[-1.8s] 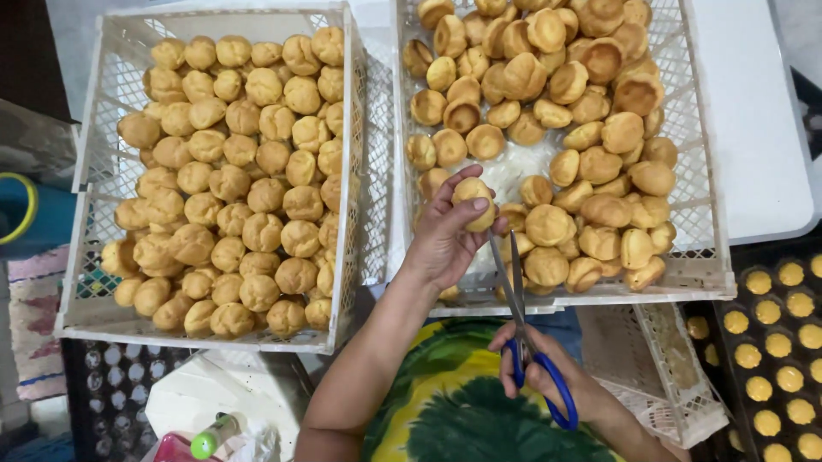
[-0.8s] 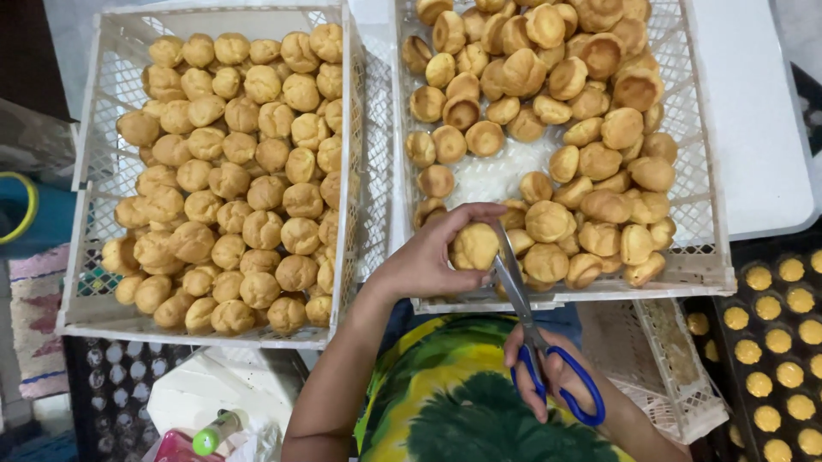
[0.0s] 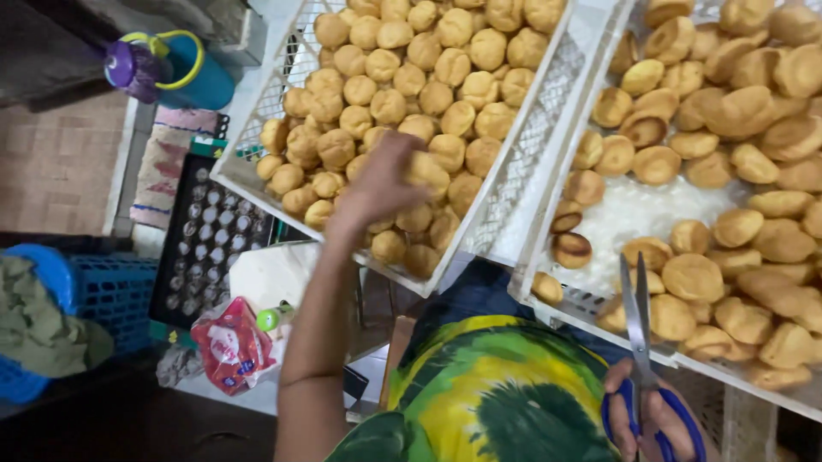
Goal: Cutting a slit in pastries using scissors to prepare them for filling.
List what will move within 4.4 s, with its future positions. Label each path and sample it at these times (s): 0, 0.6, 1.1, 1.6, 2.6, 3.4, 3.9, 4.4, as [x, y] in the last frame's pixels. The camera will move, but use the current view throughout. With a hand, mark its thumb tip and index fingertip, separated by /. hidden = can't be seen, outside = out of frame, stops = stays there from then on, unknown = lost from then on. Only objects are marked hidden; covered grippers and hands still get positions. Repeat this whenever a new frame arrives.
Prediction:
blue-handled scissors: [642, 370] [604, 353] [649, 365] [655, 365] [614, 360] [593, 365] [595, 364] [619, 370]
golden puff pastry: [425, 173] [325, 173] [256, 174] stops
golden puff pastry: [656, 164] [656, 164] [656, 164] [641, 182] [605, 224] [593, 233] [601, 259] [599, 266]
left hand: [429, 191]/[427, 148] [287, 197]/[263, 165] [626, 171]/[651, 173] [643, 204]/[663, 174] [614, 218]/[615, 195] [607, 233]/[598, 206] [615, 265]/[603, 238] [606, 302]/[625, 244]
right hand: [653, 396]/[604, 386] [607, 381]/[573, 382] [635, 385]/[607, 377] [640, 383]/[610, 373] [606, 395]/[578, 368] [595, 406]/[556, 367] [578, 378]/[562, 367] [635, 405]/[572, 387]

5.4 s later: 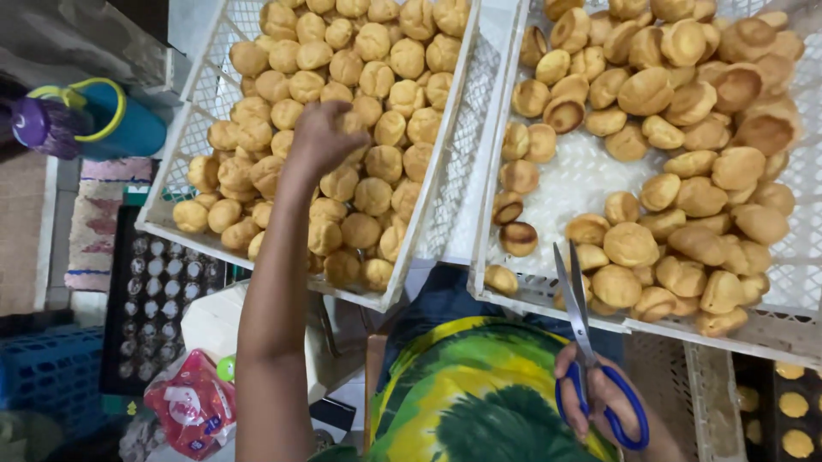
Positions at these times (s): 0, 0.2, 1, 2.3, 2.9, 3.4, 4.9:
blue-handled scissors: [586, 353] [583, 355] [595, 337] [581, 328] [587, 315] [600, 335] [620, 346]
golden puff pastry: [351, 124] [369, 80] hidden [383, 6] stops
golden puff pastry: hidden hidden hidden [572, 179] [587, 217] [582, 216] [345, 2]
left hand: [371, 137]/[351, 106] [382, 89]/[363, 59] outside [585, 170]/[584, 144] [608, 228]/[600, 190] [588, 257]/[615, 184] outside
right hand: [595, 371]/[556, 375] [588, 377]/[553, 379] [596, 355]/[565, 363] [590, 366]/[540, 335] [582, 341]/[548, 321] [623, 363]/[557, 353] [626, 370]/[588, 367]

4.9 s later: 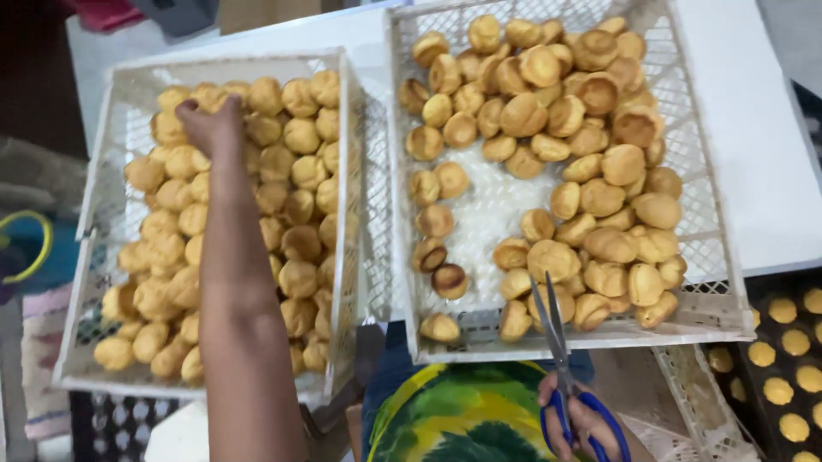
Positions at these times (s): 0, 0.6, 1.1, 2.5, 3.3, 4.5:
blue-handled scissors: [563, 372] [559, 360] [582, 379] [517, 273] [530, 274] [552, 271]
golden puff pastry: [438, 110] hidden hidden [473, 182] [485, 179] [478, 165]
left hand: [232, 94]/[194, 103] [447, 125]/[454, 115] [466, 161]/[449, 88] [473, 154]/[471, 153] [503, 181]/[482, 150] [486, 170]/[477, 140]
right hand: [571, 399]/[541, 401] [560, 387]/[533, 385] [578, 411]/[554, 401] [520, 286]/[495, 288] [546, 285]/[505, 292] [569, 283]/[519, 287]

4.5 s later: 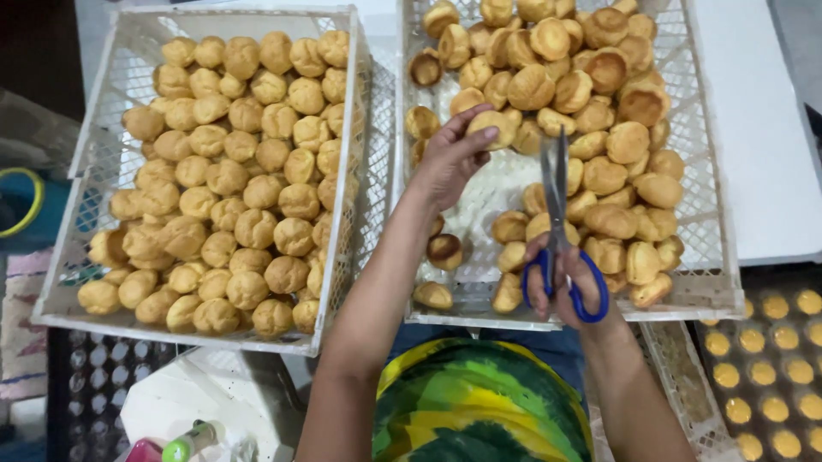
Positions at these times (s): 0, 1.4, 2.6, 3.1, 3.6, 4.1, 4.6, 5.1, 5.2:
blue-handled scissors: [557, 236] [551, 236] [544, 246] [546, 237] [477, 287] [469, 291] [486, 278] [493, 281] [494, 287]
golden puff pastry: [491, 130] [215, 41] stops
golden puff pastry: hidden hidden hidden [483, 24] [419, 141] [421, 154] [455, 175] stops
left hand: [498, 134]/[490, 107] [372, 10]/outside [461, 56]/[460, 37] [485, 35]/[466, 7] [441, 146]/[424, 108] [439, 151]/[426, 124] [482, 189]/[464, 147] [459, 168]/[455, 141] [461, 169]/[457, 146]
right hand: [574, 247]/[523, 253] [553, 257]/[520, 261] [538, 258]/[515, 265] [535, 250]/[518, 250] [495, 311]/[445, 307] [475, 323]/[441, 313] [490, 303]/[456, 295] [480, 301]/[464, 299] [484, 312]/[466, 305]

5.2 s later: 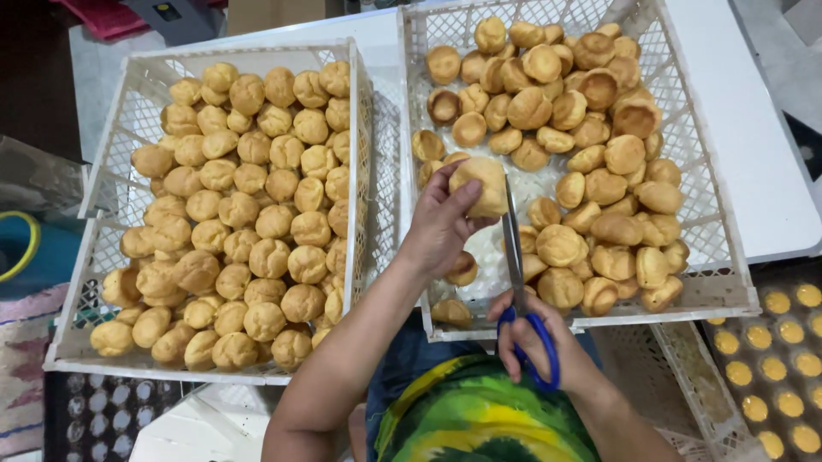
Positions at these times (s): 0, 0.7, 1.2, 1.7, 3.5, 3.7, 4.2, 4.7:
blue-handled scissors: [519, 298] [532, 300] [531, 300] [567, 300] [594, 302] [596, 305] [636, 348] [615, 335]
golden puff pastry: [479, 187] [493, 202] [490, 201] [397, 134] [161, 92] stops
left hand: [475, 185]/[468, 163] [494, 213]/[497, 168] [497, 218]/[496, 167] [389, 126]/[385, 106] [272, 38]/[236, 10] [455, 98]/[457, 106] [467, 118]/[460, 87] [547, 175]/[530, 140]
right hand: [513, 324]/[490, 319] [547, 325]/[496, 316] [532, 322]/[500, 320] [589, 323]/[539, 326] [595, 326]/[562, 324] [597, 327]/[563, 319] [635, 373]/[595, 362] [610, 366]/[573, 352]

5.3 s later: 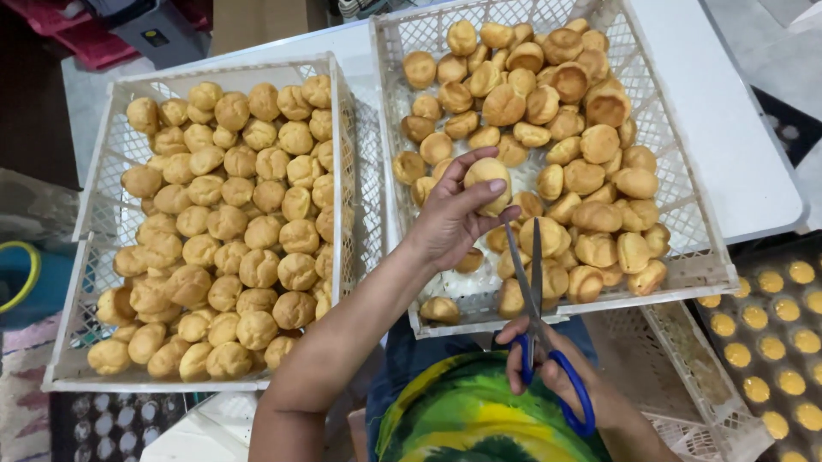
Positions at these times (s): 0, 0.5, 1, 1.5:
blue-handled scissors: [536, 327] [542, 325] [558, 328] [552, 328]
golden puff pastry: [488, 186] [511, 209] [517, 217] [516, 238]
left hand: [498, 189]/[494, 154] [524, 215]/[518, 180] [532, 239]/[529, 190] [521, 273]/[541, 180]
right hand: [548, 364]/[500, 341] [556, 359]/[507, 337] [582, 363]/[522, 353] [577, 364]/[520, 359]

